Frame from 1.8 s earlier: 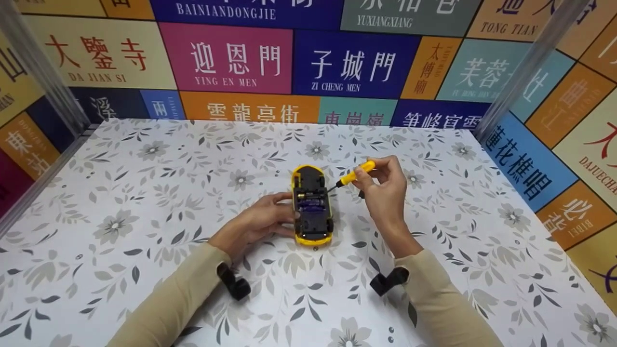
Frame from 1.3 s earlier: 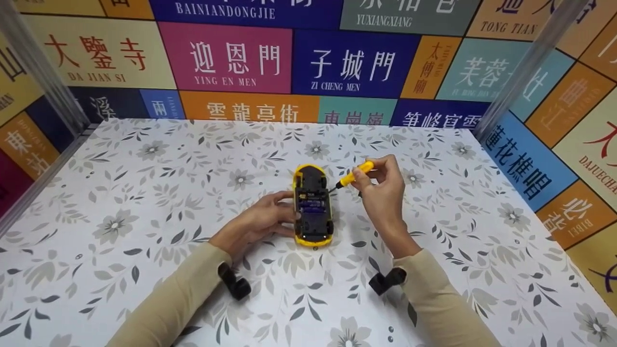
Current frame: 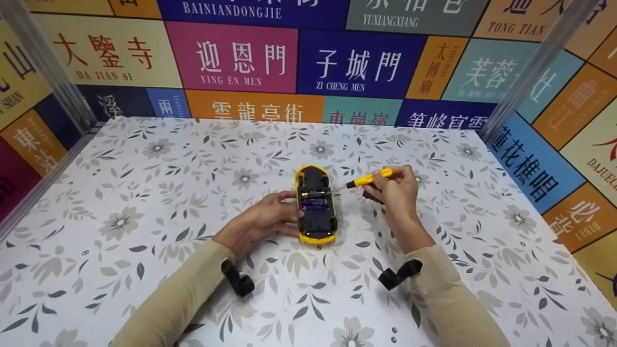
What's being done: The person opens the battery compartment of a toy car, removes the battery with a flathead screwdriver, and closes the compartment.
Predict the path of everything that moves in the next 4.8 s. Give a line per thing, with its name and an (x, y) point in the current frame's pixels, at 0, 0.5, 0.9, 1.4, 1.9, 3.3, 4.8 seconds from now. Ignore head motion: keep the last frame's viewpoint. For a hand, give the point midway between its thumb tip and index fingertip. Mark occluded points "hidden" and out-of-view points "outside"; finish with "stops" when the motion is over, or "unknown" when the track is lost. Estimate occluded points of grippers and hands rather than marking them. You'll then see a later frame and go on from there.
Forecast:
right hand: (384, 166) (384, 160) (374, 163) (367, 166) (387, 169) (369, 167) (394, 169)

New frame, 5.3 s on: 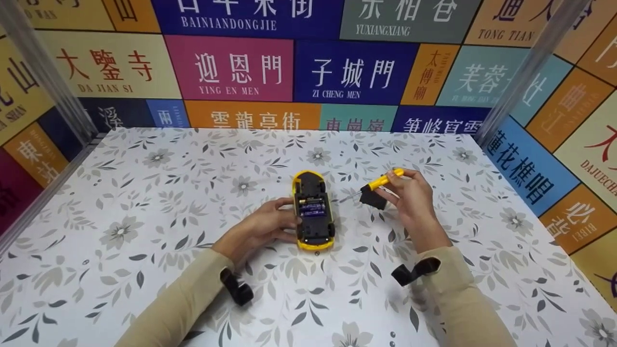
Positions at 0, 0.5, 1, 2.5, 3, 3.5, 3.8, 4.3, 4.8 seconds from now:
yellow flathead screwdriver: (375, 184) (386, 182) (405, 182) (439, 203) (443, 207) (441, 202) (440, 204) (439, 206) (443, 212)
right hand: (398, 166) (407, 162) (428, 164) (456, 183) (460, 189) (465, 189) (462, 194) (464, 190) (449, 164)

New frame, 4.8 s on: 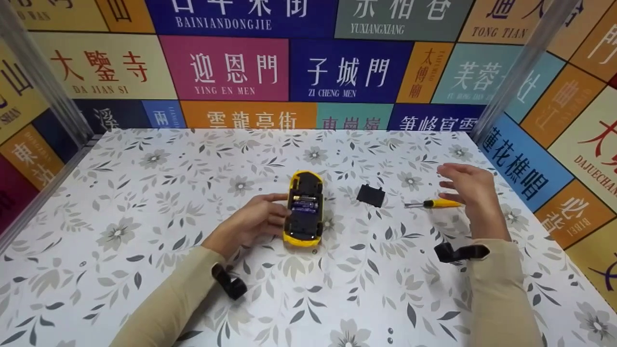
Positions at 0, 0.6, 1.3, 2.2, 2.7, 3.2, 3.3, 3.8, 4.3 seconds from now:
yellow toy car: (305, 208) (304, 204) (312, 214) (318, 226) (324, 222) (339, 192) (339, 189) (333, 186) (328, 188)
black and gold battery: (305, 199) (306, 193) (316, 203) (324, 214) (330, 212) (346, 186) (346, 183) (340, 180) (335, 183)
purple battery: (305, 204) (305, 199) (313, 209) (320, 222) (326, 219) (339, 190) (339, 186) (332, 183) (327, 186)
left hand: (296, 201) (296, 194) (303, 200) (308, 209) (306, 199) (291, 180) (293, 179) (300, 183) (297, 184)
right hand: (444, 161) (401, 159) (361, 173) (351, 186) (360, 183) (383, 167) (384, 165) (380, 166) (373, 170)

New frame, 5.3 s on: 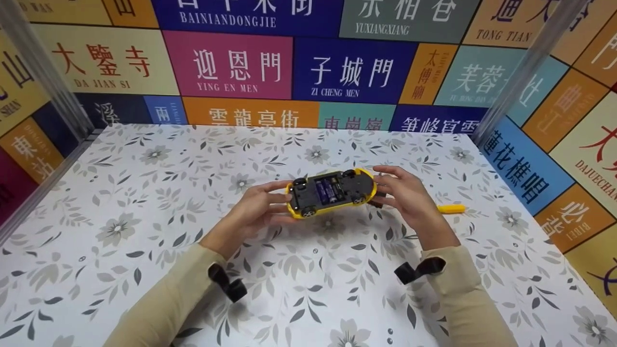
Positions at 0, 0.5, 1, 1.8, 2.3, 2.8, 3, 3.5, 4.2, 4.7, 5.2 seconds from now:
yellow toy car: (332, 193) (334, 196) (333, 201) (332, 205) (330, 204) stops
black and gold battery: (338, 189) (341, 193) (340, 196) (340, 201) (338, 201) (338, 199) (341, 199) (344, 193) (384, 168) (397, 174) (398, 185)
purple battery: (331, 191) (332, 195) (333, 199) (332, 203) (329, 202) stops
right hand: (379, 168) (359, 178) (347, 189) (346, 197) (346, 201) (342, 203) (344, 196) (348, 183) (390, 151) (403, 157) (405, 171)

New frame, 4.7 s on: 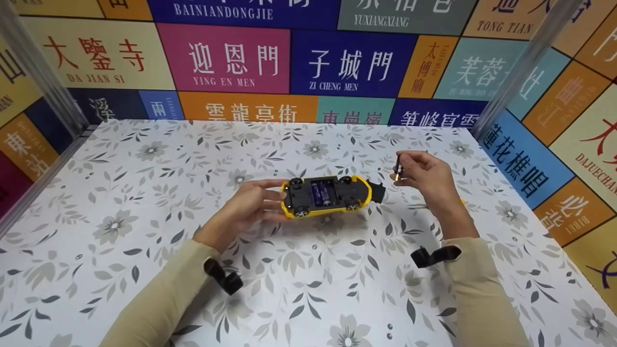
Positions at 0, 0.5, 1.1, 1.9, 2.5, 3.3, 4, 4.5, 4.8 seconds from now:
black and gold battery: (397, 169) (398, 180) (403, 182) (400, 189) stops
right hand: (403, 152) (404, 166) (406, 169) (403, 177) (398, 164) (359, 186) (335, 201) stops

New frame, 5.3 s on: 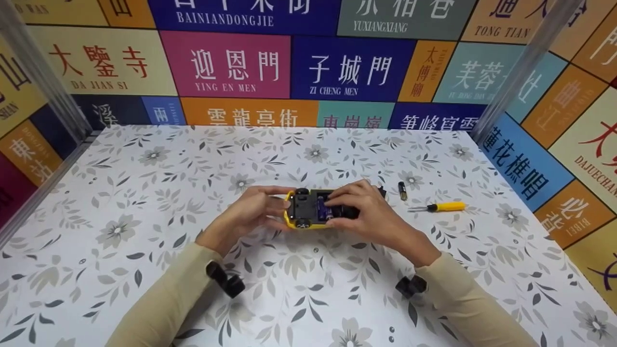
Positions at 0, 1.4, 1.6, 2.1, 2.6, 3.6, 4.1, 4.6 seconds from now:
purple battery: (329, 209) (339, 206) (349, 199) (382, 171) (412, 162) (417, 177) (413, 188) (414, 190)
right hand: (333, 210) (341, 192) (350, 181) (387, 153) (417, 145) (421, 162) (414, 174) (414, 177)

